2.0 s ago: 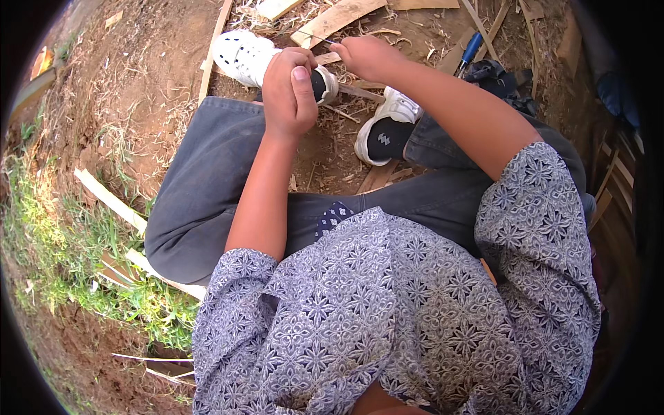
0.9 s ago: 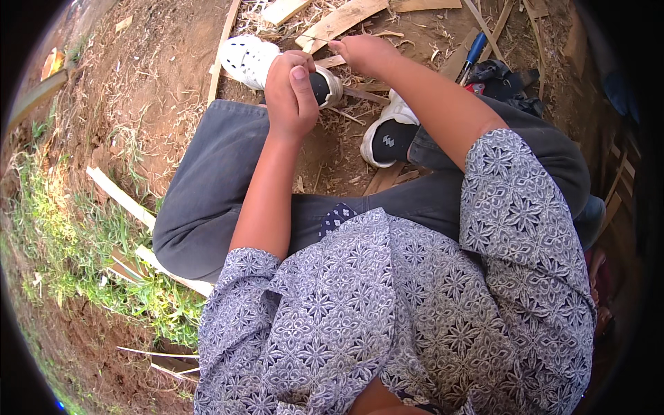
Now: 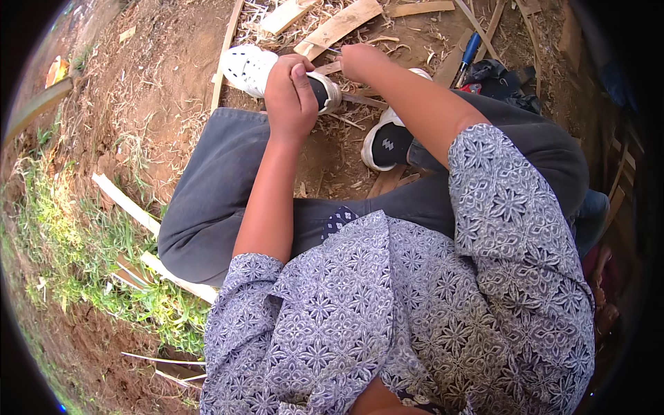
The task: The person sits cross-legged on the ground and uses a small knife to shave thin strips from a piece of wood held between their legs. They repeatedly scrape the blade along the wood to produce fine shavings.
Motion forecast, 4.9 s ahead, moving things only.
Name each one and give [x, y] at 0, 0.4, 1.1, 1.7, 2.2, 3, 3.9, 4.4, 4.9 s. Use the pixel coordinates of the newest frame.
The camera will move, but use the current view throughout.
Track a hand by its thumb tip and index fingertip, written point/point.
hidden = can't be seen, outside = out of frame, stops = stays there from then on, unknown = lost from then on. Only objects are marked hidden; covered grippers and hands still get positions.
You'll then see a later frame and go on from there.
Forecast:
small knife: [334, 51] [329, 51] [329, 53] [332, 54] [329, 55] [312, 52] [313, 49] [328, 59] [321, 51]
left hand: [298, 63]/[305, 70] [281, 59]/[297, 61] [281, 60]/[297, 63] [291, 58]/[300, 66] [292, 60]/[302, 66] [280, 53]/[294, 58] [288, 53]/[299, 61] [277, 53]/[291, 61] [290, 55]/[304, 64]
right hand: [342, 61]/[347, 62] [332, 61]/[344, 62] [331, 62]/[346, 66] [338, 61]/[345, 62] [331, 62]/[341, 68] [317, 59]/[325, 60] [325, 65]/[328, 60] [341, 76]/[340, 73] [327, 69]/[337, 77]

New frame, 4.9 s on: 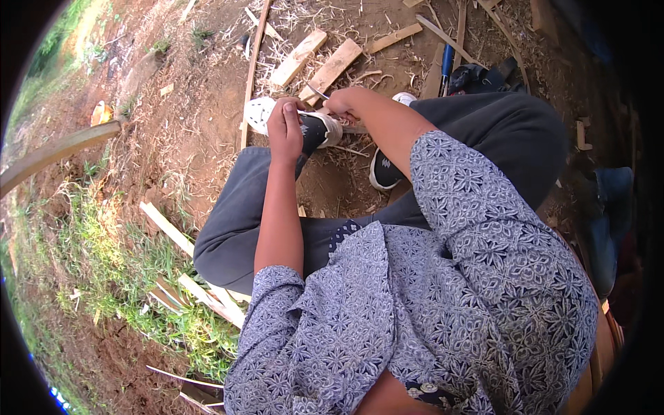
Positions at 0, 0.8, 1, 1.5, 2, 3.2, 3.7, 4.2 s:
small thin wooden stick: [304, 101] [305, 101] [285, 105] [294, 106] [307, 105] [306, 106] [313, 105] [304, 105]
left hand: [287, 101]/[301, 107] [285, 101]/[300, 106] [274, 104]/[291, 107] [278, 103]/[293, 106] [299, 103]/[309, 111] [296, 106]/[307, 114] [308, 107]/[312, 117] [293, 104]/[307, 109]
right hand: [331, 111]/[341, 117] [333, 102]/[333, 101] [326, 103]/[326, 100] [320, 110]/[321, 102] [343, 101]/[342, 95] [326, 105]/[327, 96] [337, 109]/[336, 102] [325, 110]/[326, 103]

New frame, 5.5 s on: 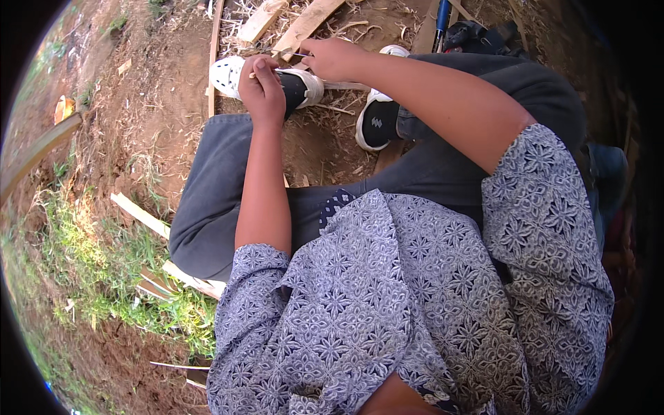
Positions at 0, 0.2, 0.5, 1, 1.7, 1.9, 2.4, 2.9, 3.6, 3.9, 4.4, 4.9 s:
small knife: [302, 55] [301, 51] [310, 48] [304, 52] [308, 52] [304, 46] [300, 51] [290, 43] [299, 49] [314, 50] [298, 48] [306, 48]
small thin wooden stick: [273, 59] [276, 58] [288, 56] [279, 58] [279, 60] [280, 53] [277, 57] [271, 52] [272, 54] [278, 51] [272, 54] [267, 55]
left hand: [259, 57]/[277, 63] [263, 55]/[279, 64] [276, 57]/[287, 67] [263, 55]/[279, 63] [262, 54]/[281, 62] [267, 52]/[284, 61] [265, 55]/[281, 61] [253, 56]/[271, 58] [257, 51]/[275, 57] [262, 51]/[278, 59] [258, 51]/[274, 59] [248, 52]/[270, 60]
right hand: [305, 59]/[306, 52] [302, 60]/[304, 51] [312, 57]/[312, 49] [304, 61]/[305, 51] [310, 59]/[313, 50] [307, 53]/[308, 46] [305, 60]/[307, 51] [294, 55]/[299, 48] [310, 66]/[309, 53] [318, 61]/[320, 53] [315, 66]/[300, 46] [314, 61]/[309, 48]

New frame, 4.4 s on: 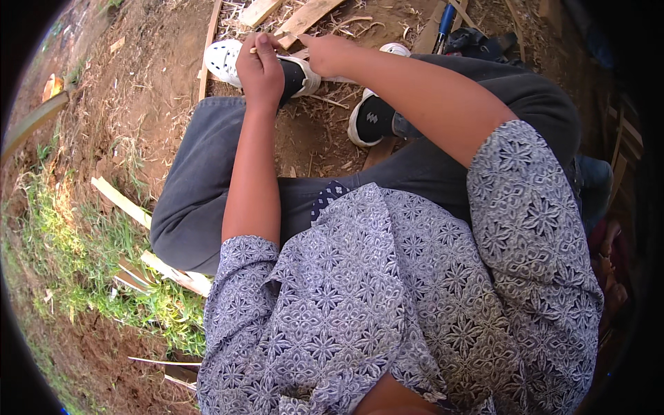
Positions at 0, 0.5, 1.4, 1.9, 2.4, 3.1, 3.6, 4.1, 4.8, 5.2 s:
small knife: [298, 37] [305, 38] [299, 32] [286, 39] [274, 41] [350, 51] [289, 38] [317, 35] [305, 38] [303, 38]
small thin wooden stick: [274, 39] [270, 39] [269, 40] [269, 40] [258, 41] [274, 37] [271, 38] [271, 39] [273, 37] [280, 38]
left hand: [261, 34]/[276, 45] [250, 34]/[271, 45] [231, 44]/[263, 43] [243, 36]/[262, 50] [228, 37]/[248, 52] [255, 31]/[270, 46] [248, 34]/[265, 49] [249, 33]/[267, 48] [254, 32]/[271, 46] [267, 32]/[277, 47]
right hand: [314, 57]/[300, 35] [312, 52]/[309, 38] [306, 42]/[292, 28] [299, 55]/[284, 39] [295, 52]/[281, 45] [349, 69]/[346, 57] [306, 59]/[295, 42] [325, 53]/[318, 40] [315, 55]/[308, 38] [316, 56]/[307, 41]

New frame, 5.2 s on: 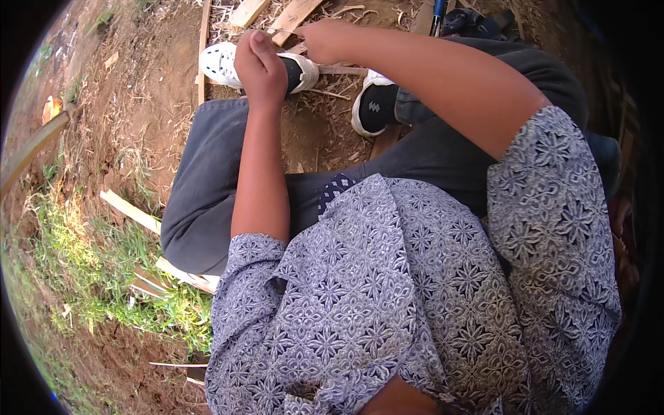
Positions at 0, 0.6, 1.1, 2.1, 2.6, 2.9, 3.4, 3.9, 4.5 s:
small knife: [296, 33] [289, 36] [272, 35] [294, 41] [273, 40] [279, 40] [293, 40] [317, 33] [281, 34]
small thin wooden stick: [271, 36] [268, 36] [262, 37] [271, 38] [256, 38] [260, 38] [268, 38] [266, 32] [261, 37]
left hand: [257, 32]/[269, 46] [248, 36]/[266, 45] [239, 35]/[257, 49] [261, 42]/[272, 51] [233, 35]/[253, 47] [261, 35]/[276, 46] [244, 40]/[266, 46] [244, 40]/[268, 46] [237, 37]/[260, 44]
right hand: [311, 50]/[300, 36] [301, 49]/[290, 36] [299, 49]/[287, 44] [303, 59]/[305, 59] [294, 57]/[293, 50] [313, 53]/[320, 49] [304, 55]/[306, 52] [324, 54]/[325, 50] [301, 53]/[298, 50]

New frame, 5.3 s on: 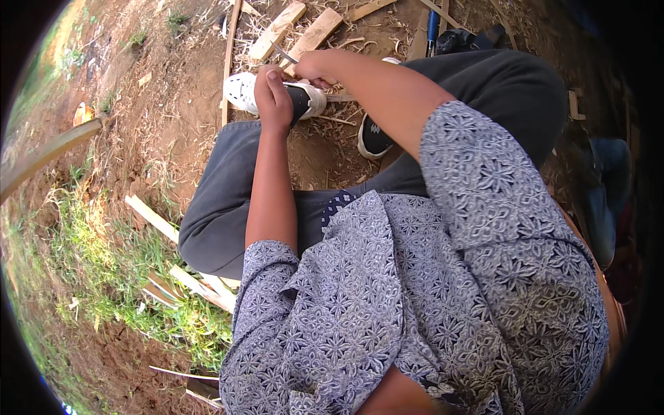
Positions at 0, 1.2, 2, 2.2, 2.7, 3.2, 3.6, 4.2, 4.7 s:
small knife: [293, 61] [297, 64] [324, 78] [330, 81] [306, 70] [309, 72] [304, 73] [317, 74] [315, 71]
left hand: [270, 67]/[283, 75] [277, 64]/[287, 73] [286, 63]/[295, 73] [249, 69]/[273, 73] [267, 69]/[283, 86] [255, 69]/[279, 80] stops
right hand: [300, 77]/[311, 84] [302, 74]/[310, 80] [333, 91]/[339, 88] [335, 93]/[344, 100] [308, 70]/[310, 62] [310, 77]/[313, 72] [307, 75]/[309, 72] [318, 76]/[322, 71] [323, 77]/[317, 68]

